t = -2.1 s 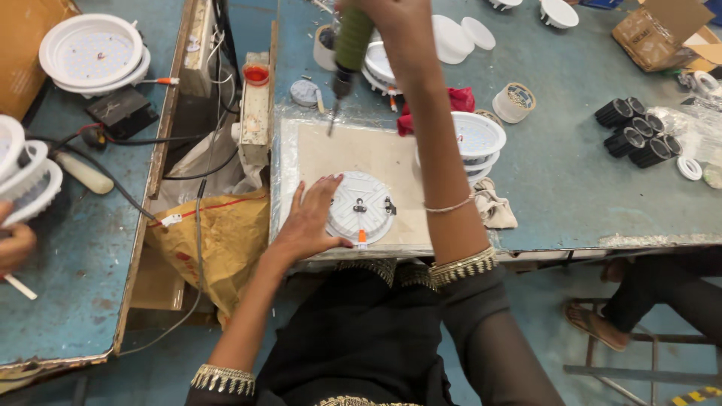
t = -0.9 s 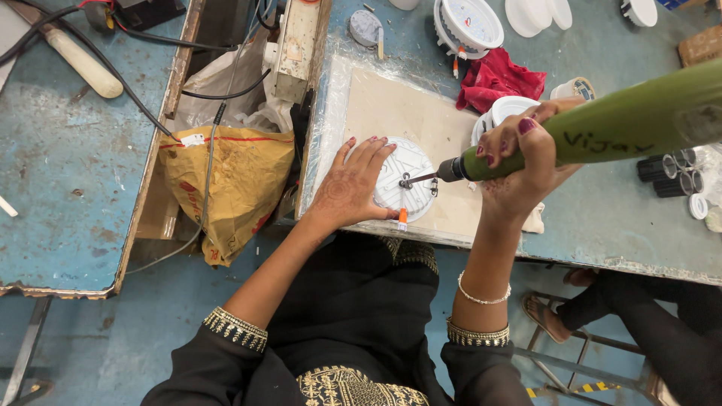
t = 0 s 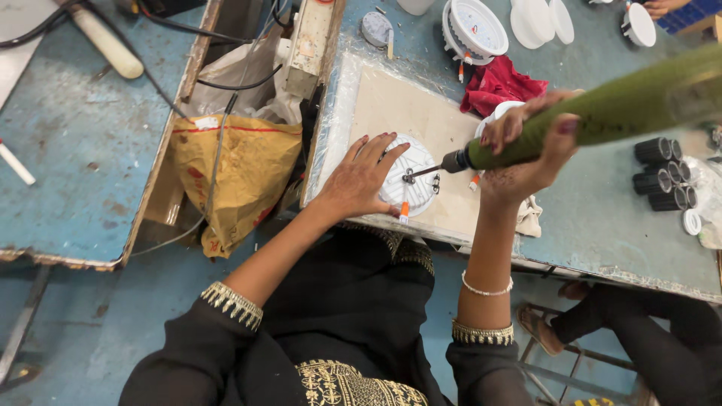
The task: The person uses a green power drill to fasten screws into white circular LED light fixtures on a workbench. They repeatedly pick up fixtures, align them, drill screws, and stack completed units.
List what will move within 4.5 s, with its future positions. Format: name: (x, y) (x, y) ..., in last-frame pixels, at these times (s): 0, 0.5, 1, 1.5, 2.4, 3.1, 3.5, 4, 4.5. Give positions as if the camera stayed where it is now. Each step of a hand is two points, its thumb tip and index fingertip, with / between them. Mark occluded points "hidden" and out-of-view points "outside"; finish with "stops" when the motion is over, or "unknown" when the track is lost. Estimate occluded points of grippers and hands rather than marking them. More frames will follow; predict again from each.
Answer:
green power drill: (598, 115) (603, 101) (679, 136) (704, 112) (601, 120) (593, 151) (593, 160) (594, 165) (586, 140)
white round LED fixture: (404, 176) (402, 183) (417, 171) (423, 163) (408, 179) stops
left hand: (399, 218)/(404, 143) (397, 219)/(415, 151) (414, 202)/(417, 122) (421, 187)/(417, 118) (408, 210)/(414, 142) stops
right hand: (566, 126)/(548, 105) (580, 116)/(568, 89) outside/(680, 87) outside/(650, 92) (648, 154)/(566, 106) (611, 177)/(569, 136) (615, 193)/(565, 145) (634, 200)/(575, 137) (636, 176)/(565, 127)

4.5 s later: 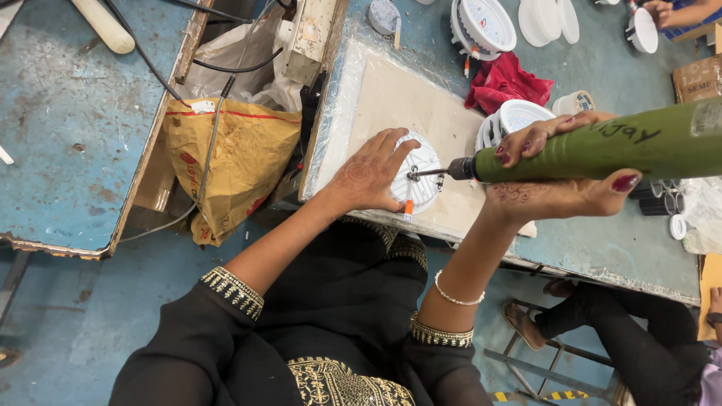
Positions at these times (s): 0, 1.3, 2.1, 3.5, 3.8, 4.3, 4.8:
green power drill: (604, 144) (586, 134) (590, 98) outside stops
white round LED fixture: (408, 173) (406, 173) (409, 172) outside hidden hidden hidden
left hand: (404, 204)/(414, 142) (403, 203)/(412, 143) (400, 208)/(409, 171) (421, 115)/(412, 106) (419, 122)/(411, 112) (410, 123)/(406, 110) (407, 115)/(407, 101)
right hand: (643, 183)/(574, 129) (624, 175)/(553, 123) (618, 141)/(552, 96) outside outside (520, 33)/(528, 12) (466, 49)/(473, 31)

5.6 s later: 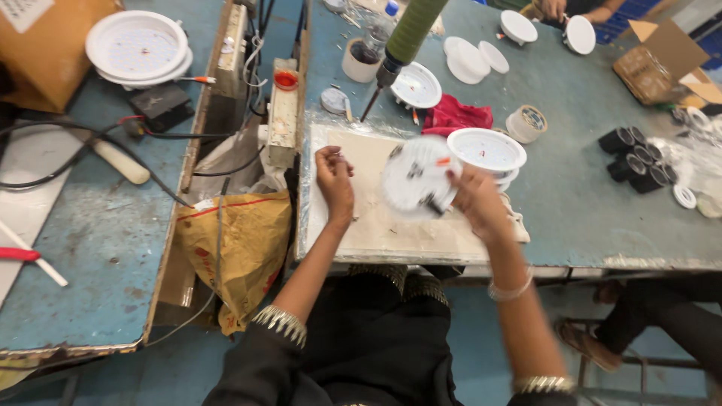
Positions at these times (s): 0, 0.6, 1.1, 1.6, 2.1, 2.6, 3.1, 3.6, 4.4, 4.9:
green power drill: (414, 25) (414, 25) (414, 25) (448, 89) (546, 141) (539, 137) (542, 156) (541, 166) (534, 158) (528, 154)
white round LED fixture: (421, 177) (395, 217) (389, 216) (382, 212) (392, 219) (393, 215) stops
small black cable clamp: (414, 170) (396, 212) stops
left hand: (343, 158)/(342, 151) (397, 248)/(377, 180) (410, 245)/(397, 194) (402, 241)/(386, 189) (397, 216)/(392, 202) (395, 200)/(391, 198) stops
right hand: (451, 171)/(449, 173) (421, 230)/(420, 249) unknown

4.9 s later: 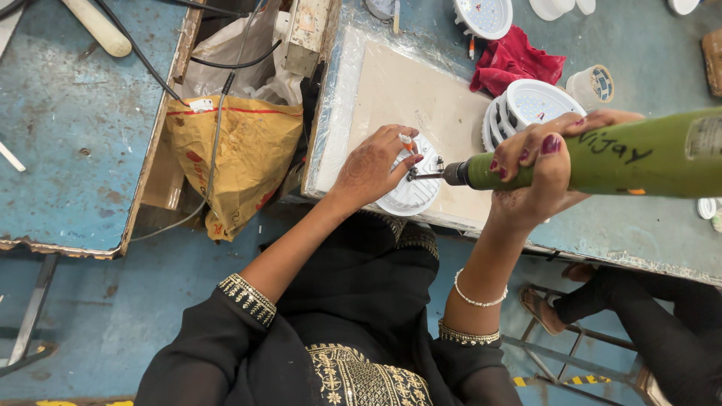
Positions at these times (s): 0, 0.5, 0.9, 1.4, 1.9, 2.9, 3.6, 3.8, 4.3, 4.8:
green power drill: (609, 156) (618, 136) (653, 117) (698, 60) outside outside outside outside hidden hidden
small black cable clamp: (412, 174) (408, 175) (410, 180) (407, 195) (414, 207) (416, 214) (414, 214) (411, 212) (363, 118) (370, 122)
left hand: (417, 160)/(410, 152) (413, 189)/(401, 173) (410, 188)/(404, 180) (400, 199)/(401, 192) (405, 210)/(407, 201) (405, 219)/(402, 211) (405, 221)/(409, 207) (402, 217)/(405, 204) (372, 124)/(366, 120) (380, 128)/(377, 120)
right hand: (550, 143)/(566, 122) (554, 128)/(591, 110) (608, 115)/(625, 86) outside/(705, 26) (420, 213)/(421, 198) (422, 215)/(421, 210) (426, 220)/(425, 219) (421, 221)/(421, 217) (507, 107)/(509, 93) unknown

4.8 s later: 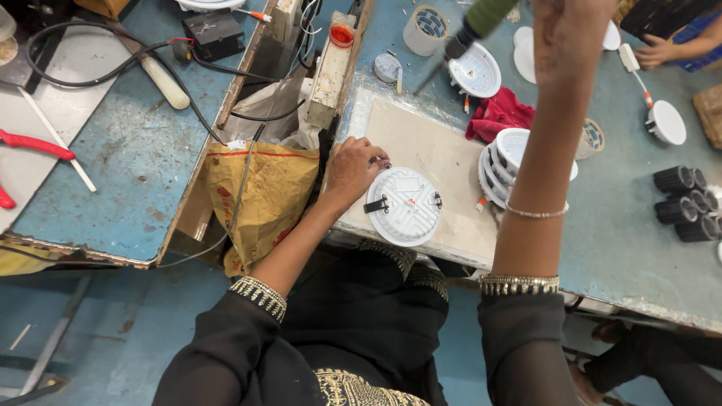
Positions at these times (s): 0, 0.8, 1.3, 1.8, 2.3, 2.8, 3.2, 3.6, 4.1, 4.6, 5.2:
green power drill: hidden (507, 63) (489, 84) (485, 91) (487, 76) (414, 50) stops
white round LED fixture: (403, 206) (403, 206) (403, 206) (403, 206) (403, 206) (403, 206) (408, 197) (410, 193) (407, 185) stops
small black cable clamp: (380, 160) (382, 158) (385, 158) (385, 157) (388, 155) (402, 191) (412, 157) (415, 158) (418, 190) stops
left hand: (388, 165)/(386, 159) (385, 162)/(386, 158) (389, 159)/(388, 159) (389, 158)/(388, 158) (389, 155)/(388, 153) (395, 194)/(398, 191) (400, 164)/(407, 157) (410, 156)/(411, 159) (413, 184)/(417, 185) (415, 187)/(417, 187) (393, 215)/(411, 207)

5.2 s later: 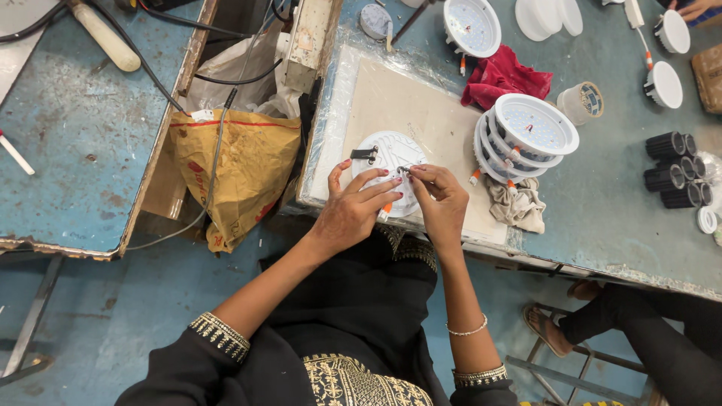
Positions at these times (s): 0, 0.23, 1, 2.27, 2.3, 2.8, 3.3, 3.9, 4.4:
green power drill: (415, 16) (415, 16) (415, 16) (415, 16) (415, 16) (415, 16) (415, 16) (694, 47) (612, 122)
left hand: (378, 203)/(398, 194) (383, 207)/(399, 195) (383, 206)/(397, 195) (395, 182)/(394, 177) (395, 183)/(393, 178) (395, 187)/(394, 177) (396, 186)/(395, 182) stops
right hand: (413, 180)/(412, 173) (409, 182)/(408, 174) (410, 183)/(406, 178) (411, 185)/(407, 179) (411, 186)/(407, 180) (407, 195)/(404, 190) outside outside/(603, 65) (635, 170)/(549, 126)

